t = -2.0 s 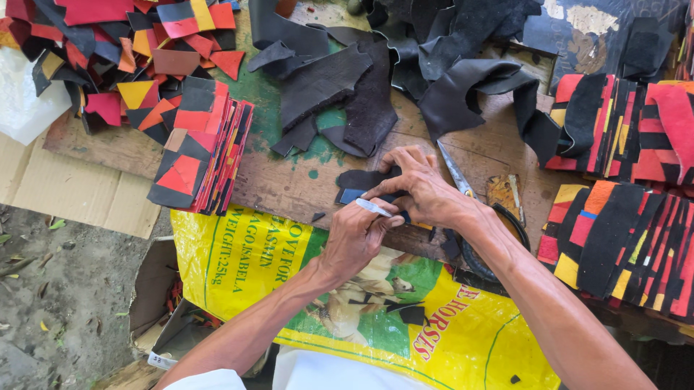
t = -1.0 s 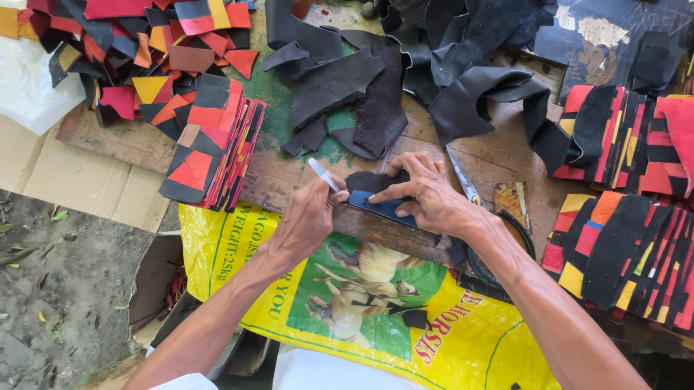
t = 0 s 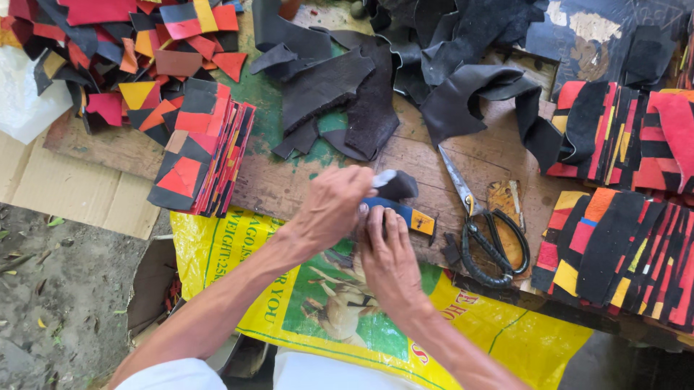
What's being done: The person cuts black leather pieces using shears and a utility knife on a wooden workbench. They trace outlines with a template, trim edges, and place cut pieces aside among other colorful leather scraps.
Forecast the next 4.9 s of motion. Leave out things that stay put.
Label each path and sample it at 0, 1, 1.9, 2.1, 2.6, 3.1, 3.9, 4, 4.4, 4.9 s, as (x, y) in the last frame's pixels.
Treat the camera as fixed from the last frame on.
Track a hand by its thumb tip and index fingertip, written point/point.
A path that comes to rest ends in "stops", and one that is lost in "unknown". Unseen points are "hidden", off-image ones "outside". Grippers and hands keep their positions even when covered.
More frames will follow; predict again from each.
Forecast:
silver marking pen: (380, 180) (317, 165) (302, 150) stops
blue and yellow template strip: (399, 213) (456, 204) (435, 198) stops
large black-handled shears: (475, 212) hidden (490, 257) (513, 252) (411, 313) (395, 293) (404, 285) (404, 285) (405, 283) (404, 279)
black leather workpiece: (395, 188) (395, 188) (387, 206) (375, 197) (349, 201) (358, 215) stops
left hand: (374, 193)/(367, 188) (324, 184)/(324, 169) (382, 204)/(364, 177) (370, 189)/(358, 159) (347, 196)/(345, 162) (369, 220)/(370, 183) (375, 224)/(379, 181) (376, 224)/(378, 181) (377, 222)/(378, 181) (380, 219)/(377, 183)
right hand: (375, 248)/(368, 217) (476, 225)/(483, 214) (500, 290)/(503, 260) (489, 327)/(490, 285) (401, 359)/(400, 348) (375, 322)/(389, 316) (393, 312)/(396, 314) (393, 315)/(398, 316) (395, 312)/(399, 320) (384, 306)/(397, 318)

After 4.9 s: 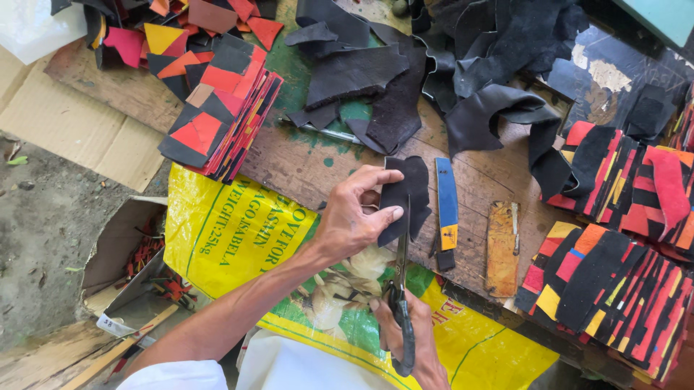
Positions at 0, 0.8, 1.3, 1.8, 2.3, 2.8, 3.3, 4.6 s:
large black-handled shears: (400, 276) (410, 278) (411, 276) (411, 276) (410, 272) (421, 259) (402, 283) (396, 279)
black leather workpiece: (401, 199) (409, 223) (408, 224) (407, 224) (405, 219) (397, 217) (384, 219) (378, 232)
left hand: (399, 212)/(402, 178) (405, 230)/(407, 190) (403, 230)/(406, 188) (402, 231)/(406, 189) (404, 227)/(409, 182) (403, 209)/(405, 181) (395, 208)/(399, 193) (399, 221)/(376, 219)
right hand: (375, 301)/(385, 314) (385, 292)/(390, 299) (394, 301)/(393, 305) (394, 296)/(396, 311) (386, 287)/(390, 297) (394, 273)/(394, 287) (376, 312)/(383, 309) (379, 300)/(382, 312)

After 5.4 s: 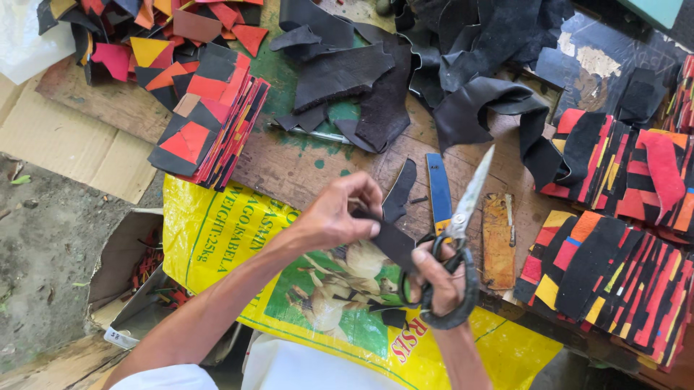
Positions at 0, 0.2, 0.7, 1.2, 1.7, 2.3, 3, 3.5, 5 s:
large black-handled shears: (454, 235) (476, 228) (407, 288) (399, 280) (399, 281) (420, 275) (492, 215) (485, 211) (485, 211)
black leather workpiece: (390, 241) (393, 255) (386, 177) (385, 174) (383, 175) (385, 197) (325, 173) stops
narrow black leather offcut: (399, 190) (399, 190) (399, 190) (399, 190) (399, 190) (399, 190) (399, 190) (388, 171) (404, 201)
left hand: (377, 232)/(382, 208) (376, 256)/(392, 248) (390, 205)/(394, 167) (396, 205)/(395, 166) (396, 204)/(394, 167) (385, 212)/(389, 186) (389, 187)/(381, 154) (394, 200)/(384, 149) (382, 238)/(407, 217)
right hand: (420, 254)/(420, 255) (436, 243)/(435, 247) (387, 310)/(383, 302) (376, 299)/(380, 305) (378, 298)/(382, 309) (389, 291)/(393, 300) (480, 226)/(511, 222) (473, 232)/(485, 217) (400, 230)/(407, 214)

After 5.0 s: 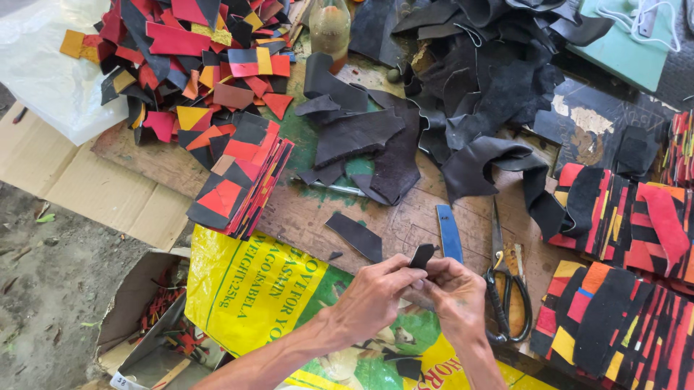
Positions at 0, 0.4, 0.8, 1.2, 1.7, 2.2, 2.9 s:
blue and yellow template strip: (449, 237) (449, 237) (449, 237) (449, 237) (449, 237) (449, 237) (503, 236)
narrow black leather offcut: (421, 258) (325, 123) (347, 96) (347, 97) (351, 106) (360, 120) (360, 120)
broad black leather scrap: (356, 134) (356, 134) (356, 134) (367, 128) (381, 141) (386, 140) (386, 140)
small jagged black leather scrap: (322, 173) (322, 173) (323, 172) (325, 171) (398, 189) (408, 264) (444, 266)
left hand: (399, 291)/(423, 272) (312, 133)/(329, 116) (329, 135)/(338, 118) (333, 129)/(336, 111) (334, 130)/(341, 108) (360, 200)/(362, 181) (426, 258)/(443, 242)
right hand: (414, 282)/(421, 267) (386, 220)/(387, 208) (324, 176)/(345, 161) (335, 164)/(355, 145) (411, 184)/(425, 151) (456, 251)/(467, 223) (488, 262)/(518, 241)

